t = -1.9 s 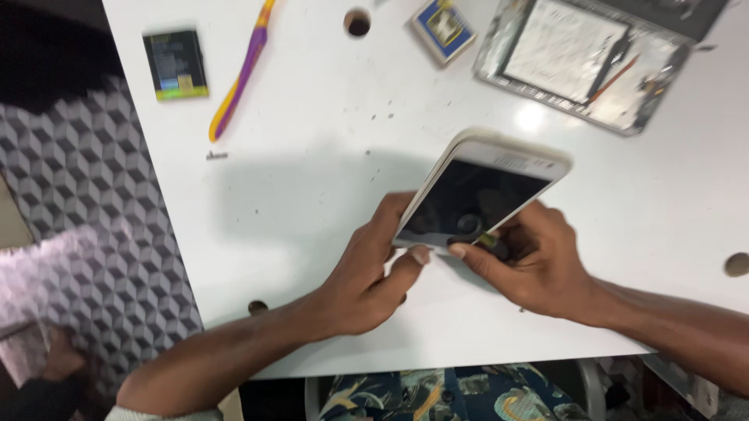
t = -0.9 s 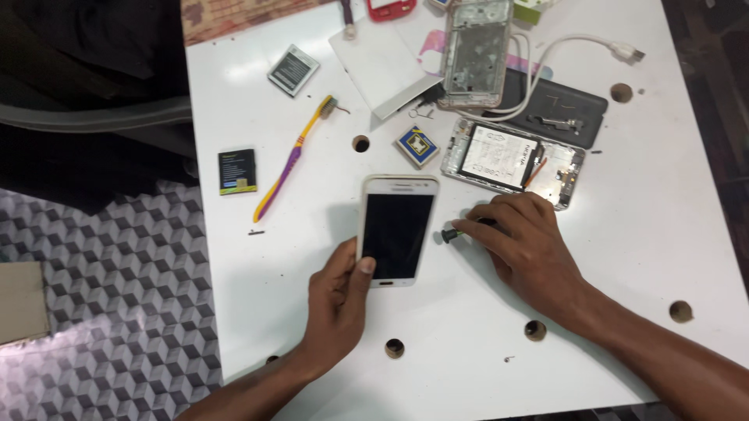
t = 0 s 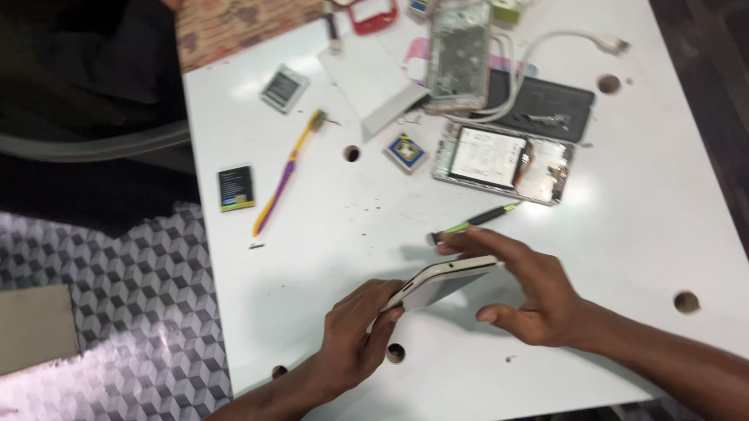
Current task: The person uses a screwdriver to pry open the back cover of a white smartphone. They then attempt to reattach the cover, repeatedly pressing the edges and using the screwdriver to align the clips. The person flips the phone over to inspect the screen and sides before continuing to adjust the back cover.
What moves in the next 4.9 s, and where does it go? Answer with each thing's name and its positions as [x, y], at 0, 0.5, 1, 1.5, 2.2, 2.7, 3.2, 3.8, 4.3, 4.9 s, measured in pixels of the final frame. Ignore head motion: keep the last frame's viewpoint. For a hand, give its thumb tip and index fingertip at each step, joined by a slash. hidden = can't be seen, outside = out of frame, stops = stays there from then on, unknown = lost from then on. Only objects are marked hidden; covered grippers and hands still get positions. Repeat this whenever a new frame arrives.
white Samsung smartphone: [435, 285] [453, 292] [454, 292] [457, 294] [454, 302] [459, 279] [446, 262] [445, 259] [447, 254] [448, 253]
left hand: [399, 307]/[404, 283] [410, 315]/[422, 285] [409, 316]/[421, 287] [423, 321]/[429, 294] [434, 333]/[436, 308] [431, 313]/[428, 267] [410, 285]/[411, 246] [402, 283]/[411, 245] [408, 292]/[410, 240] [398, 276]/[413, 252]
right hand: [477, 318]/[472, 227] [470, 293]/[448, 259] [472, 292]/[451, 257] [476, 286]/[455, 259] [471, 292]/[451, 284] [480, 248]/[456, 241] [502, 230]/[454, 199] [509, 228]/[460, 193] [468, 251]/[461, 190] [466, 250]/[455, 201]

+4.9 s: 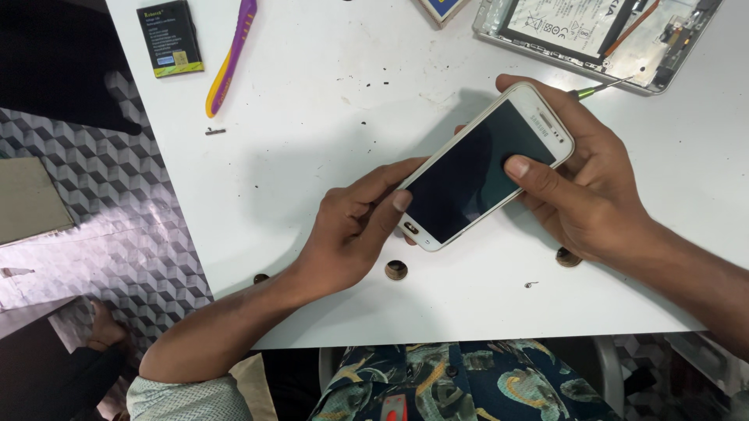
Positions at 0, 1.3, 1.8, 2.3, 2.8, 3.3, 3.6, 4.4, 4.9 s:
white Samsung smartphone: [481, 167] [483, 193] [497, 198] [491, 198] [492, 211] [503, 207] [509, 200] [492, 188] [498, 176]
left hand: [407, 195]/[430, 163] [421, 229]/[431, 180] [432, 219]/[441, 193] [431, 210]/[442, 179] [440, 231]/[446, 201] [435, 224]/[449, 194] [430, 223]/[452, 188] [409, 212]/[435, 156] [405, 211]/[436, 159]
right hand: [511, 165]/[503, 87] [515, 198]/[508, 157] [518, 201]/[511, 148] [519, 215]/[506, 161] [513, 216]/[508, 167] [526, 197]/[507, 156] [527, 189]/[522, 147] [536, 145]/[514, 129] [561, 124]/[527, 105]

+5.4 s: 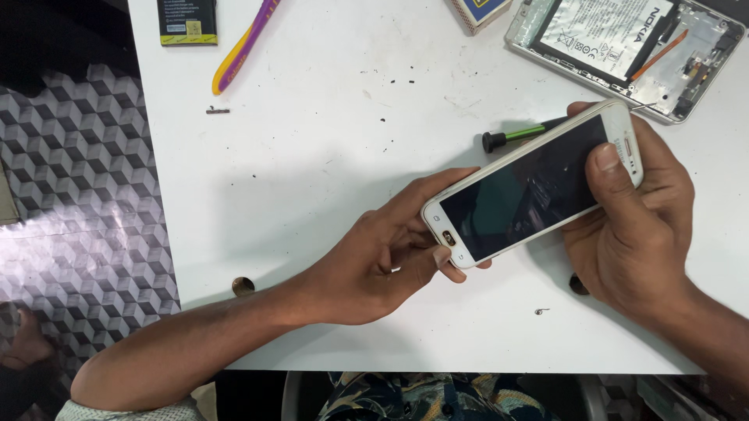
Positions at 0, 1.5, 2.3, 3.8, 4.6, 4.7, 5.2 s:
white Samsung smartphone: [530, 185] [531, 210] [537, 185] [497, 190] [499, 183] [505, 184] [485, 184]
left hand: [443, 253]/[470, 165] [437, 258]/[461, 208] [415, 225]/[415, 162] [412, 204]/[398, 119] [375, 189]/[392, 126] [381, 199]/[395, 129] [376, 186]/[381, 123]
right hand: [604, 150]/[570, 119] [574, 201]/[586, 163] [588, 185]/[612, 147] [532, 204]/[544, 155] [544, 193]/[552, 147] [552, 191]/[553, 135] [523, 213]/[537, 152]

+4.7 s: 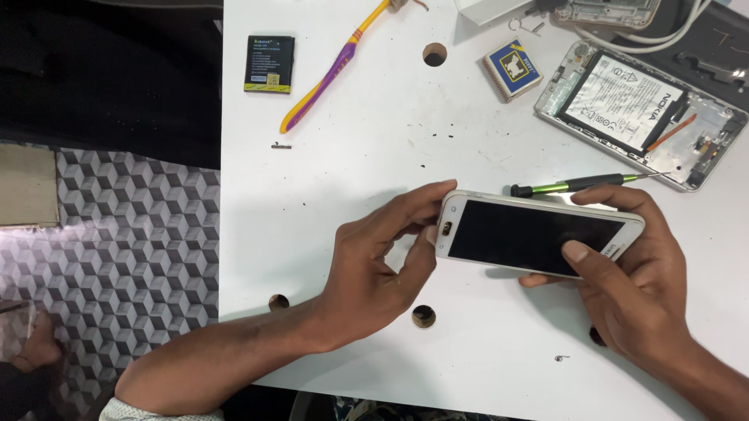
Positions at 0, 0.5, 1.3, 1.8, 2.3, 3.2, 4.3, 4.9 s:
white Samsung smartphone: [535, 236] [516, 235] [516, 240] [532, 245] [535, 264] [533, 244] [534, 248] [546, 244]
left hand: [426, 239]/[446, 183] [422, 228]/[433, 176] [430, 228]/[434, 180] [462, 237]/[463, 197] [483, 298]/[489, 260] [494, 282]/[498, 244] [493, 282]/[493, 242] [431, 405]/[453, 391]
right hand: [575, 246]/[575, 198] [548, 263]/[561, 211] [543, 262]/[561, 220] [549, 255]/[568, 213] [569, 247]/[568, 213] [539, 279]/[522, 259] [534, 283]/[520, 261] [540, 282]/[537, 262]

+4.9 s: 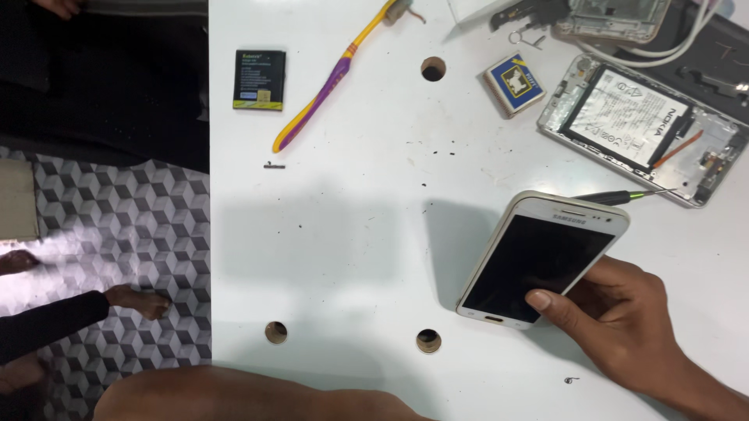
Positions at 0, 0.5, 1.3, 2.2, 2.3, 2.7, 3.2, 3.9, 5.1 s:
white Samsung smartphone: [541, 261] [541, 263] [562, 232] [558, 236] [557, 236] [556, 238] [557, 239] [538, 258] [539, 259]
left hand: outside/[456, 418] outside/[468, 406] [489, 312]/[485, 232] [460, 280]/[493, 246] [458, 280]/[491, 247] [456, 282]/[492, 249] [463, 273]/[494, 252] [482, 299]/[493, 273] [479, 291]/[497, 269]
right hand: [537, 299]/[533, 278] [539, 301]/[530, 280] [557, 280]/[550, 258] [541, 291]/[540, 260] [540, 290]/[539, 260] [543, 290]/[540, 258] [538, 294]/[542, 261] [523, 309]/[524, 265] [525, 305]/[525, 276]

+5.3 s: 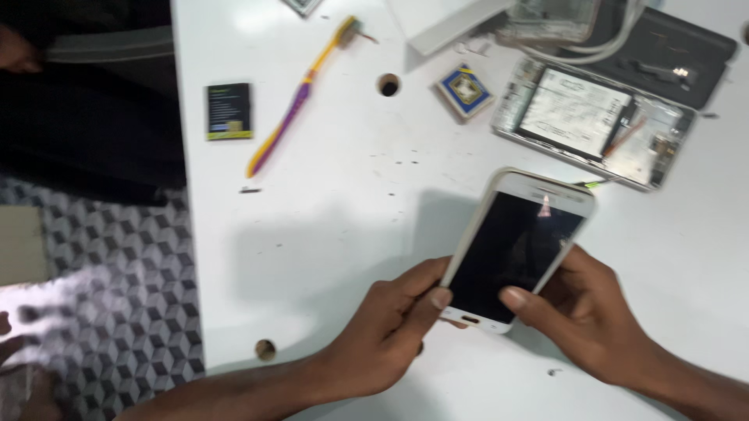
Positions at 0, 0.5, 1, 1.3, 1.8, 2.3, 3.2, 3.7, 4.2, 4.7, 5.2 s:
white Samsung smartphone: [515, 251] [521, 250] [511, 252] [511, 251] [506, 251] [507, 250] [507, 255] [521, 278] [484, 303] [417, 193] [429, 206]
green and black screwdriver: [582, 185] [582, 185] [582, 185] [582, 185] [582, 185] [582, 185] [582, 185] [582, 185] [582, 185] [582, 185] [506, 236]
left hand: [446, 290]/[471, 257] [439, 292]/[459, 259] [437, 288]/[455, 254] [434, 285]/[456, 260] [453, 295]/[464, 253] [452, 284]/[458, 251] [456, 296]/[461, 249] [447, 292]/[464, 253] [422, 323]/[441, 296] [384, 247]/[376, 214] [399, 244]/[385, 211]
right hand: [513, 296]/[505, 265] [549, 253]/[551, 218] [561, 237]/[540, 216] [557, 237]/[540, 224] [555, 242]/[537, 228] [545, 250]/[534, 226] [548, 260]/[541, 224] [552, 290]/[553, 254] [534, 286]/[551, 252] [536, 245]/[546, 196] [520, 254]/[509, 228]

